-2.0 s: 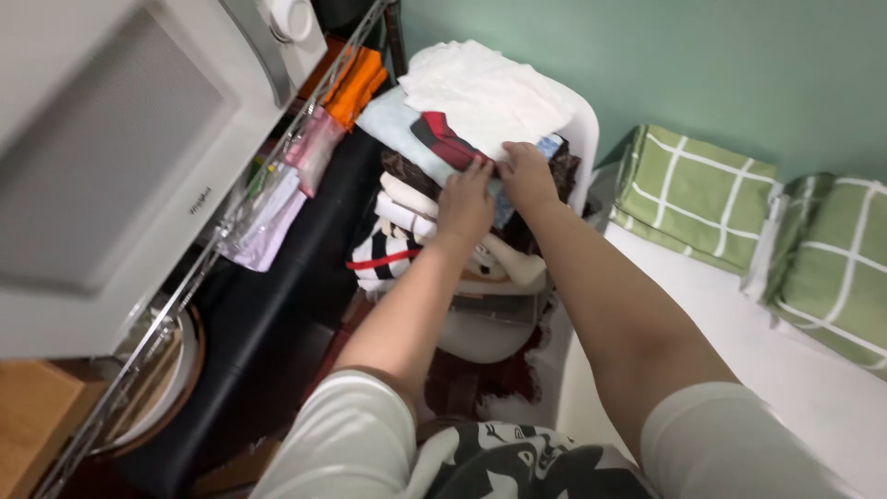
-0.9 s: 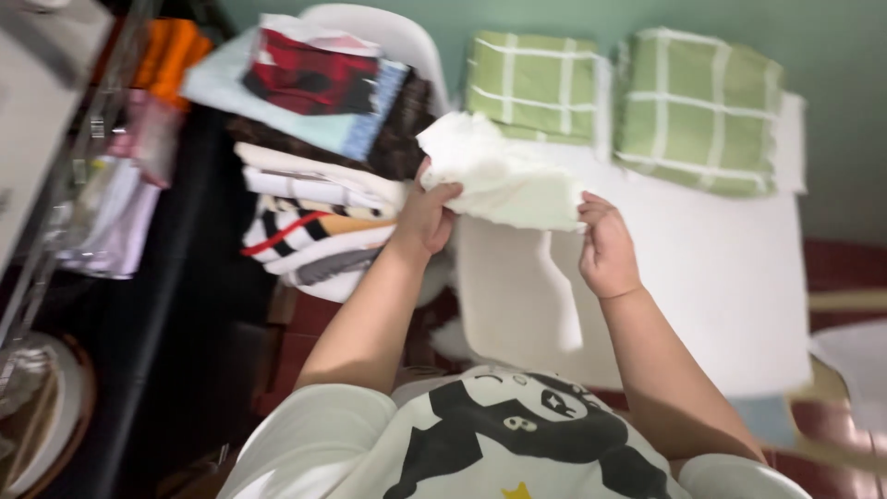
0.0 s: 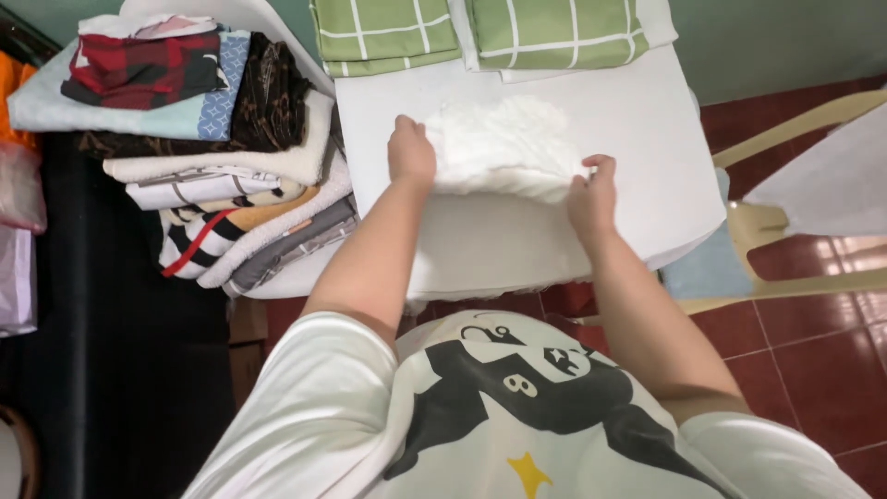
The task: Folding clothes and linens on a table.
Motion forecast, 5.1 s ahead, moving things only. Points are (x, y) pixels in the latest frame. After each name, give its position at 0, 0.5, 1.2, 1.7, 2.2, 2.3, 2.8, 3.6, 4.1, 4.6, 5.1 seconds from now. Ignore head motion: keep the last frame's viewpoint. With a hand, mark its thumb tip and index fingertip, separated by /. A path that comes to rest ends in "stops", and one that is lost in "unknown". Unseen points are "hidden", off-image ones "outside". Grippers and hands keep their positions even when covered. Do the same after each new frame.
white textured cloth: (502, 150) (499, 155) (558, 156) (549, 171) (553, 170) (553, 169) (552, 108) (478, 130) (500, 161) (474, 150) (441, 128)
left hand: (420, 125)/(416, 131) (458, 132)/(448, 121) (480, 158)/(467, 112) (475, 152)/(474, 140) (478, 151)/(478, 148) (476, 145)/(480, 142) (438, 47)/(442, 27) (356, 147)/(335, 140) (398, 184)/(378, 174) (370, 156)/(341, 132) (496, 168)/(485, 142)
right hand: (572, 180)/(582, 163) (499, 176)/(501, 170) (650, 176)/(652, 173) (598, 204)/(602, 219) (635, 196)/(622, 201) (658, 183)/(651, 177) (728, 86)/(728, 78) (601, 198)/(627, 188) (613, 245)/(615, 238) (582, 215)/(591, 204) (528, 167)/(550, 112)

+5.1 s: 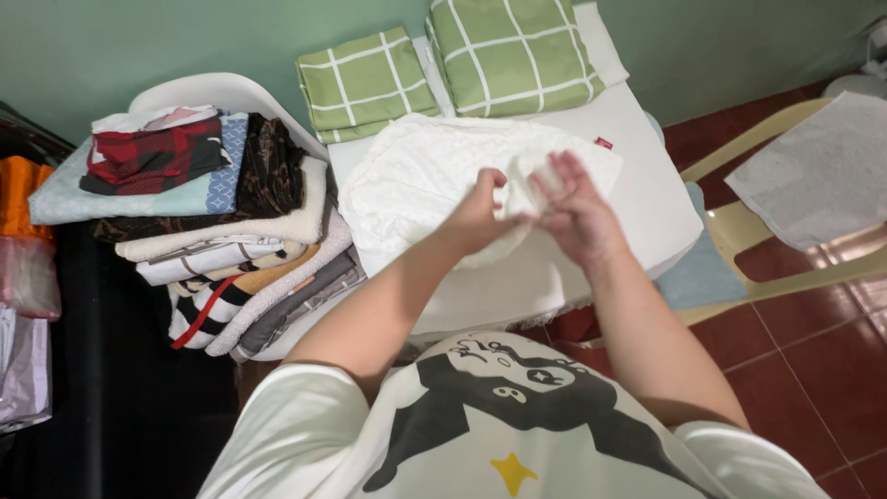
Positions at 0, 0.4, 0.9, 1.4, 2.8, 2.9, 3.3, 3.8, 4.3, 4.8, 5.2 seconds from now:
white textured cloth: (464, 177) (474, 173) (476, 174) (476, 147) (516, 252) (518, 250) (524, 181) (536, 107) (502, 224) (505, 220) (508, 211)
left hand: (521, 206)/(504, 184) (510, 261)/(488, 220) (487, 192)/(477, 187) (413, 43)/(420, 3) (391, 264)/(378, 269) (388, 255)/(384, 254) (333, 140)/(337, 142) (345, 88)/(316, 41) (377, 267)/(369, 241) (413, 199)/(411, 175) (390, 195)/(399, 152)
right hand: (554, 202)/(563, 150) (506, 227)/(516, 225) (514, 234)/(506, 239) (574, 158)/(572, 141) (641, 183)/(625, 178) (645, 181)/(634, 175) (705, 142)/(688, 143) (761, 42)/(744, 31) (625, 257)/(623, 246) (603, 220)/(601, 195) (620, 203)/(621, 171)

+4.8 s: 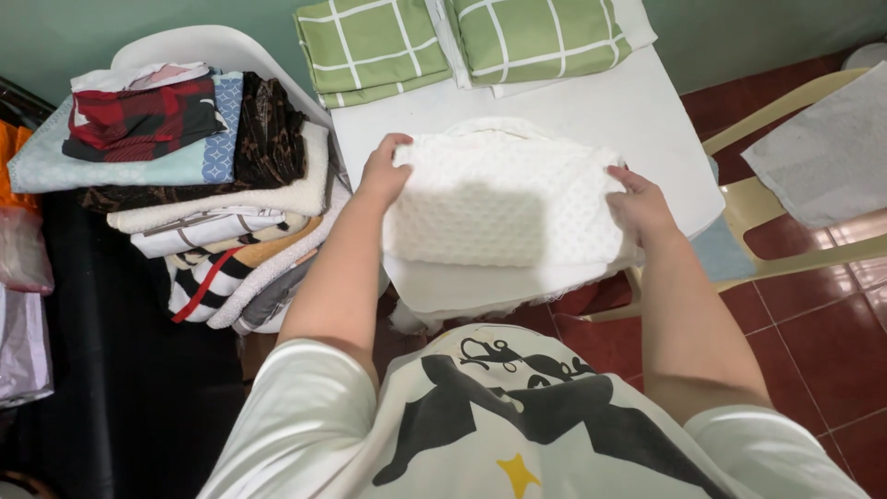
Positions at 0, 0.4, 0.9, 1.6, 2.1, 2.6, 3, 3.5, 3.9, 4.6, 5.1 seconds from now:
white textured cloth: (506, 194) (510, 184) (504, 188) (504, 190) (493, 216) (474, 230) (429, 84) (429, 219) (388, 201) (321, 53) (378, 182)
left hand: (410, 168)/(408, 141) (385, 163)/(396, 116) (386, 206)/(387, 181) (436, 221)/(425, 183) (406, 235)/(407, 228) (401, 198)/(400, 196) (338, 41)/(329, 15) (346, 183)/(339, 173) (319, 219)/(316, 198) (286, 165)/(271, 144) (361, 242)/(327, 220)
right hand: (607, 198)/(606, 171) (626, 180)/(630, 146) (610, 212)/(602, 188) (532, 169)/(535, 143) (497, 184)/(500, 158) (518, 149)/(507, 151) (513, 18)/outside (486, 169)/(491, 173) (455, 179)/(432, 158) (427, 74)/(424, 6) (461, 187)/(441, 171)

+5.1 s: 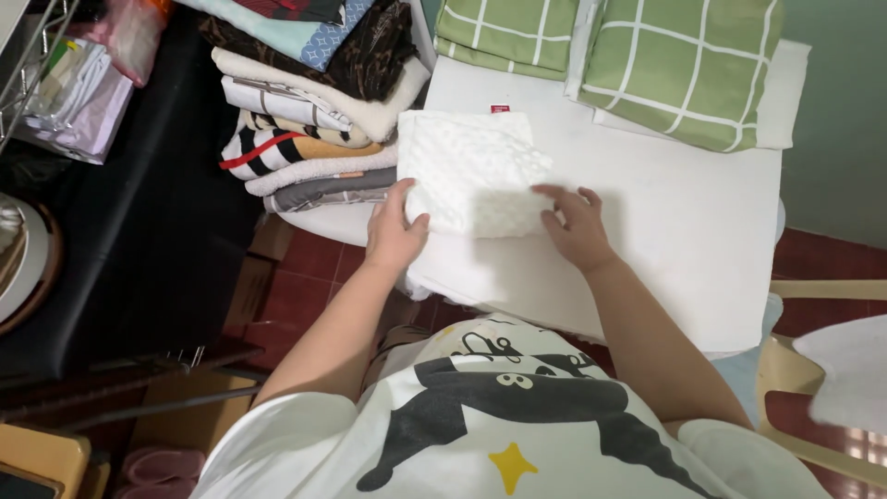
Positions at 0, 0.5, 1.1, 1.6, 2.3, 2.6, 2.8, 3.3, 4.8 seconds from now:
white textured cloth: (471, 173) (466, 175) (460, 178) (472, 198) (467, 195) (467, 195) (466, 189) (456, 187) outside
left hand: (425, 218)/(406, 182) (393, 216)/(397, 181) (399, 223)/(400, 201) (418, 224)/(424, 197) (485, 191)/(482, 153) (454, 183)/(444, 145) (498, 212)/(503, 171) (508, 231)/(504, 182) outside
right hand: (543, 217)/(532, 192) (530, 194)/(521, 165) (511, 164)/(502, 124) (528, 197)/(525, 165) (488, 193)/(486, 162) (514, 174)/(524, 155) (516, 164)/(535, 158) (516, 149)/(520, 137) (608, 8)/outside

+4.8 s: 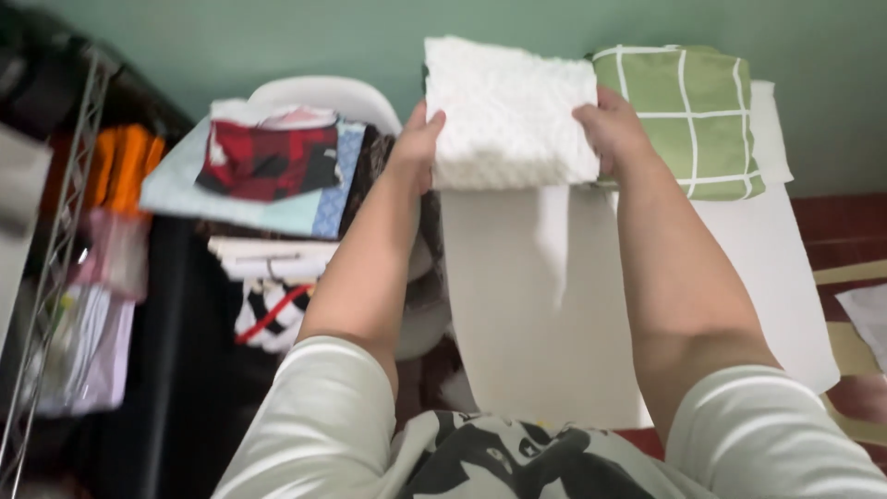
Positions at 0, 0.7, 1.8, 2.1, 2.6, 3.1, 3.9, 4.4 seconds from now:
white textured cloth: (510, 116) (491, 101) (486, 134) (488, 117) (469, 119) (550, 222) (717, 292) (698, 306)
left hand: (444, 117)/(430, 104) (446, 131)/(424, 107) (482, 144)/(453, 98) (443, 140)/(413, 131) (451, 134)/(452, 129) (494, 226)/(509, 220) (666, 319)/(641, 273) (640, 319)/(635, 276)
right hand: (575, 109)/(571, 93) (554, 131)/(576, 108) (490, 131)/(524, 95) (552, 126)/(565, 112) (544, 132)/(518, 137) (628, 232)/(618, 223) (786, 321)/(829, 314) (775, 304)/(743, 323)

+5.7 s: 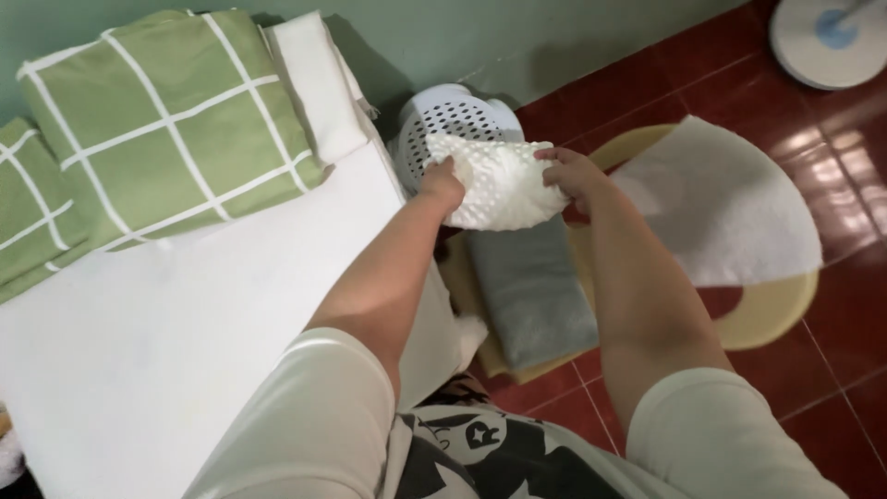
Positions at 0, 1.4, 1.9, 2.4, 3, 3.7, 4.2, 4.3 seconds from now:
white textured cloth: (499, 183) (432, 190) (432, 190) hidden hidden hidden hidden hidden
red and black plaid cloth: outside outside outside outside outside outside (78, 382) (161, 379)
left hand: (451, 183)/(448, 155) (434, 188)/(433, 153) (147, 364)/(131, 341) outside outside outside (37, 366)/outside (90, 338)/(77, 320)
right hand: (543, 180)/(534, 157) (459, 167)/(456, 159) (190, 333)/(183, 323) outside outside outside (51, 359)/(70, 342) (102, 347)/(119, 331)

